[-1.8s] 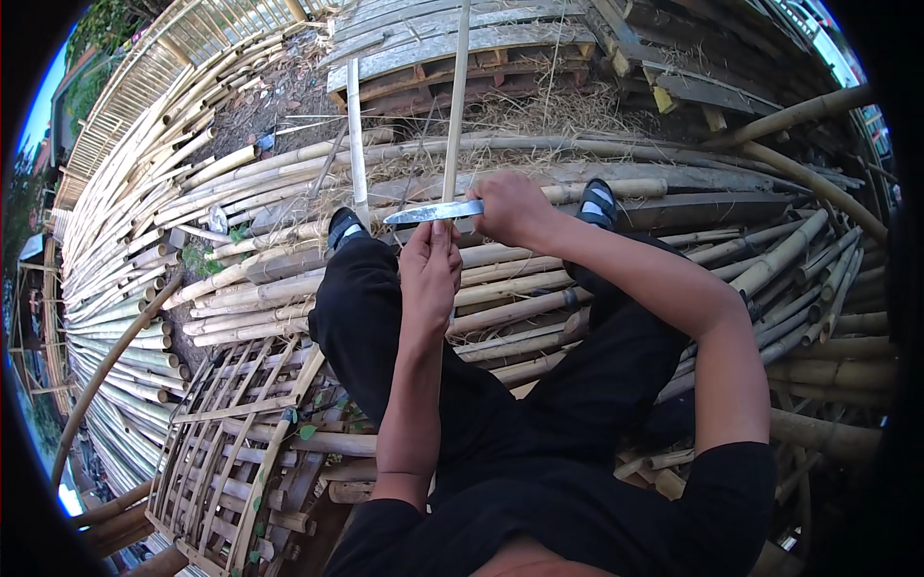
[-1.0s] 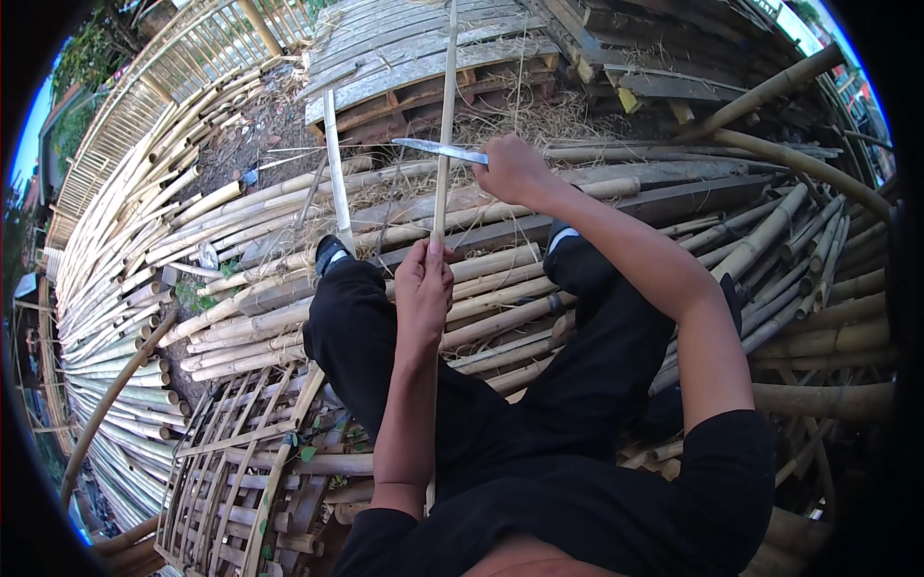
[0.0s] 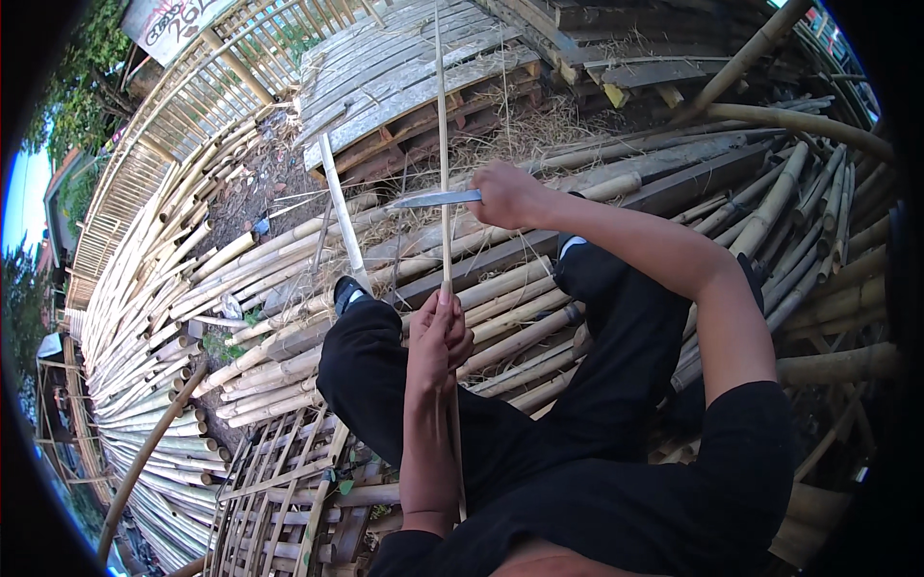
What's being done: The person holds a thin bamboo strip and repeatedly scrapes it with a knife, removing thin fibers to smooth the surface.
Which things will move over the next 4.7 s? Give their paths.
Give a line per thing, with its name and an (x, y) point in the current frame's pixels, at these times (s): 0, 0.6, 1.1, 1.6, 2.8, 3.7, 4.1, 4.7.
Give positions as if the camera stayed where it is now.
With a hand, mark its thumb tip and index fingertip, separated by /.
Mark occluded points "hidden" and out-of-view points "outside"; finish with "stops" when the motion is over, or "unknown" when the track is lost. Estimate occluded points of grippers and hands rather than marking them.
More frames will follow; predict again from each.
thin bamboo strip: (446, 245) (460, 251) (467, 256) (448, 256) (437, 248) (435, 255) (457, 251) (438, 242)
black-handled knife: (459, 196) (533, 102) (520, 82) (526, 121) (498, 124) (468, 144) (456, 144) (457, 182)
left hand: (445, 292)/(459, 311) (456, 299)/(468, 316) (462, 308)/(473, 327) (451, 298)/(464, 311) (454, 308)/(450, 297) (451, 300)/(449, 282) (470, 320)/(470, 304) (450, 275)/(458, 279)
right hand: (475, 199)/(486, 196) (537, 125)/(546, 133) (528, 112)/(536, 111) (536, 141)/(549, 142) (513, 142)/(526, 140) (464, 168)/(481, 189) (447, 179)/(456, 196) (467, 189)/(492, 186)

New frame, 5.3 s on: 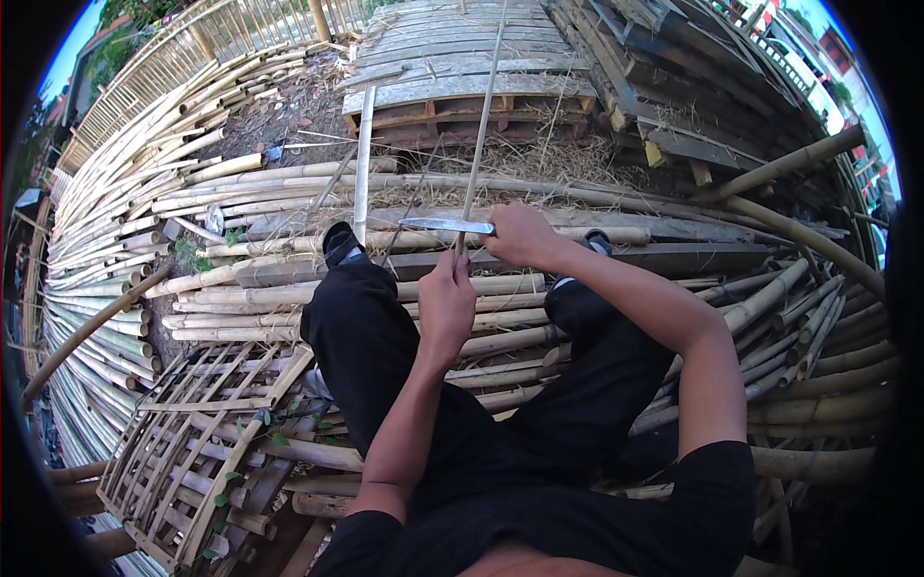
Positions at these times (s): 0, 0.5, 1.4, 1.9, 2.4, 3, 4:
thin bamboo strip: (469, 205) (461, 217) (465, 212) (445, 232) (474, 238) (482, 241) (452, 212)
black-handled knife: (468, 226) (491, 198) (480, 226) (626, 138) (549, 156) (558, 116) (464, 235)
left hand: (465, 257)/(462, 267) (462, 264)/(461, 275) (461, 259)/(474, 259) (445, 272)/(458, 270) (469, 279)/(479, 276) (492, 271)/(491, 278) (464, 247)/(459, 246)
right hand: (488, 238)/(504, 236) (513, 210)/(524, 207) (503, 233)/(512, 227) (618, 158)/(625, 164) (534, 139)/(537, 170) (521, 109)/(517, 130) (488, 249)/(502, 246)

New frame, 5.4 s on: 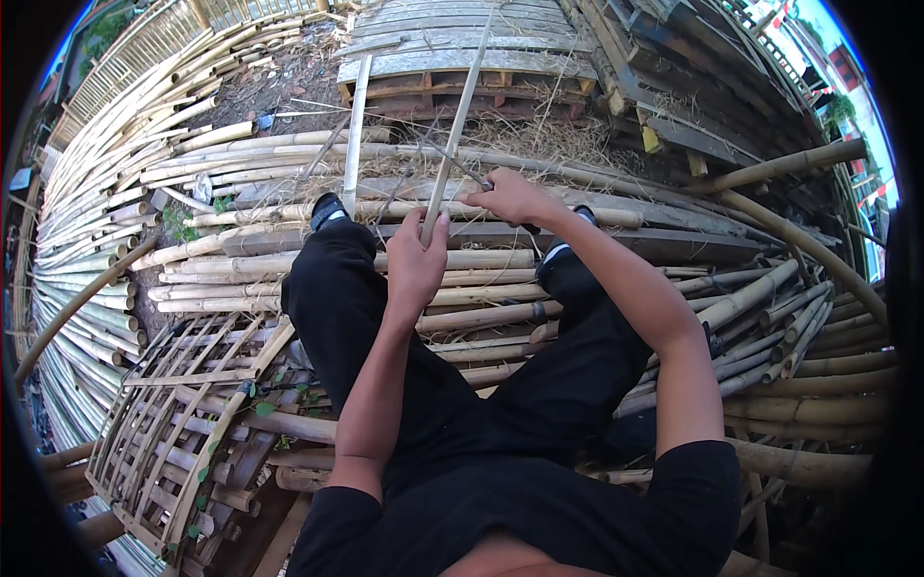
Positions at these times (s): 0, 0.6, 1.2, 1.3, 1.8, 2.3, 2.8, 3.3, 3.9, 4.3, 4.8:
thin bamboo strip: (437, 195) (451, 191) (451, 202) (457, 205) (465, 202) (453, 194) (446, 191) (454, 200) stops
black-handled knife: (474, 176) (475, 171) (484, 163) (504, 137) (550, 160) (483, 165) (492, 142) (476, 178) (612, 108) (537, 123) (485, 179)
left hand: (445, 215)/(435, 215) (450, 214)/(443, 213) (449, 220)/(446, 225) (454, 228)/(450, 230) (456, 235)/(454, 237) (440, 221)/(450, 234) (430, 220)/(439, 238) (440, 226)/(447, 244) (441, 236)/(447, 255) (447, 235)/(455, 248) (445, 239)/(440, 249)
right hand: (465, 200)/(493, 210) (486, 185)/(508, 185) (503, 169)/(512, 162) (525, 147)/(535, 142) (526, 162)/(537, 173) (490, 174)/(502, 173) (506, 156)/(517, 162) (493, 190)/(503, 188) (612, 114)/(611, 133) (543, 140)/(552, 153) (502, 189)/(514, 192)

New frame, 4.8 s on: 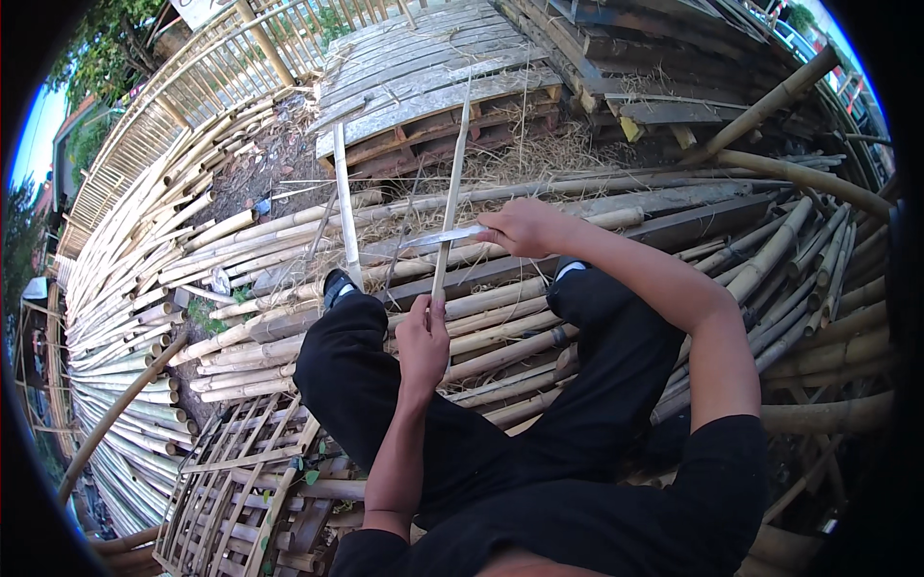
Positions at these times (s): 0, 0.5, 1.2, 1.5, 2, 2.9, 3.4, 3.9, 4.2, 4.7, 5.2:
thin bamboo strip: (440, 267) (428, 270) (434, 269) (434, 273) (427, 270) (423, 271) (427, 254) (420, 268) stops
black-handled knife: (462, 232) (492, 163) (461, 188) (454, 210) (517, 140) (560, 127) (444, 265) (519, 144) (444, 257) (483, 178) (535, 94)
left hand: (437, 302)/(437, 311) (428, 308)/(430, 322) (431, 308)/(433, 317) (433, 309)/(433, 318) (428, 308)/(425, 320) (423, 303)/(426, 316) (417, 292)/(432, 313) (414, 301)/(427, 319) (417, 302)/(430, 322) (415, 305)/(428, 325) (414, 309)/(425, 331)
right hand: (479, 238)/(494, 235) (508, 175)/(514, 179) (481, 195)/(499, 199) (475, 211)/(491, 212) (532, 152)/(544, 169) (571, 137)/(578, 149) (460, 265)/(478, 253) (537, 160)/(550, 171) (462, 251)/(477, 242) (502, 190)/(508, 192) (537, 109)/(548, 125)

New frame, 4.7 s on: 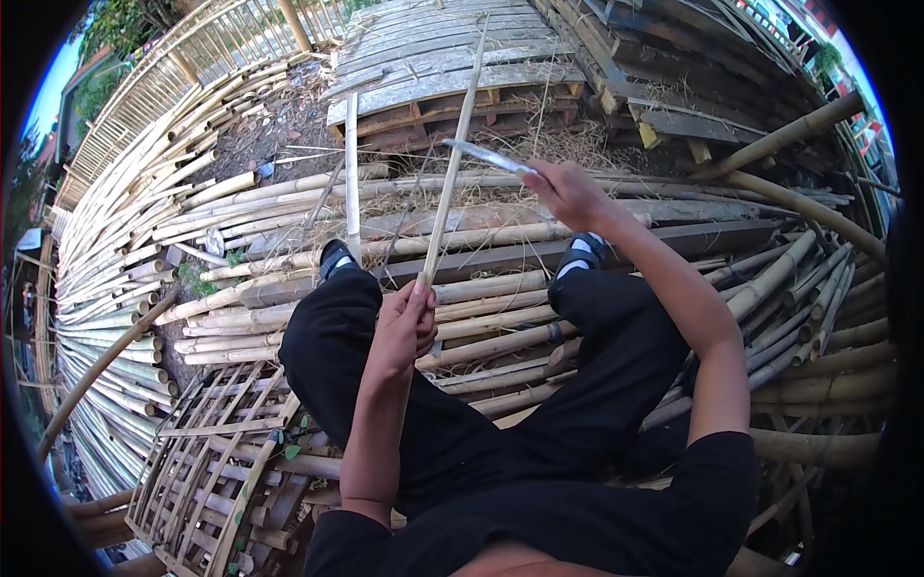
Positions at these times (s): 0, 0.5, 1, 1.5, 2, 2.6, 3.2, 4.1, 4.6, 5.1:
thin bamboo strip: (433, 252) (433, 251) (435, 251) (445, 251) (428, 246) (160, 33) (134, 180) (370, 247) (354, 262) (333, 274)
black-handled knife: (505, 163) (566, 88) (466, 196) (575, 131) (568, 153) (538, 104) (549, 105) (539, 114) (563, 102) (577, 101)
left hand: (421, 283)/(431, 305) (420, 287)/(428, 311) (423, 281)/(431, 306) (432, 286)/(440, 308) (417, 272)/(432, 291) (138, 55)/(224, 50) unknown
right hand: (523, 177)/(527, 180) (566, 102)/(573, 120) (483, 204)/(497, 204) (586, 145)/(596, 161) (577, 175)/(587, 170) (543, 135)/(557, 139) (544, 127)/(554, 134) (519, 109)/(515, 123) (543, 95)/(531, 105) (554, 94)/(541, 102)

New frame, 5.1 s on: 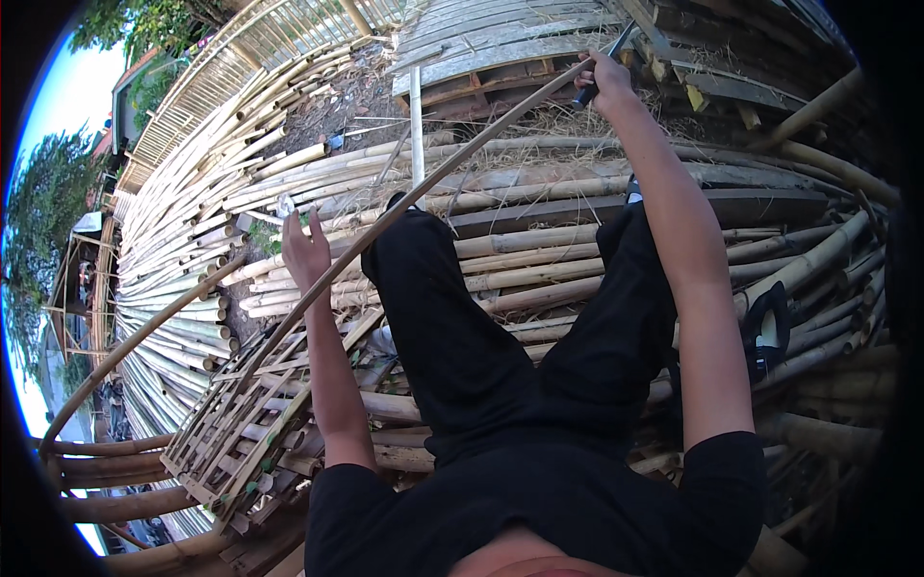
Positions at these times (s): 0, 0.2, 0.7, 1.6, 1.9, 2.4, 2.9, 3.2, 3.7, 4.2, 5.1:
thin bamboo strip: (397, 211) (390, 186) (395, 192) (430, 200) (442, 198) (454, 214) (507, 217) (491, 208) (492, 173) (499, 172) (489, 224)
black-handled knife: (611, 55) (611, 55) (604, 59) (592, 55) (596, 57) (588, 51) (595, 49) (584, 45) (521, 121) (519, 152) (575, 96)
left hand: (314, 216)/(297, 209) (379, 239)/(373, 215) (444, 297)/(449, 267) (393, 293)/(402, 284) (368, 323)/(392, 305) (418, 276)/(397, 238) (487, 279)/(495, 288) (482, 260)/(491, 270) (489, 207)/(487, 211) (496, 198)/(492, 205) (478, 277)/(476, 287)
right hand: (589, 49)/(579, 57) (589, 52)/(577, 59) (583, 54)/(577, 63) (572, 52)/(561, 63) (577, 49)/(565, 61) (574, 41)/(561, 53) (577, 43)/(565, 60) (571, 59)/(577, 83) (533, 135)/(552, 142) (541, 162)/(550, 160) (593, 113)/(602, 111)

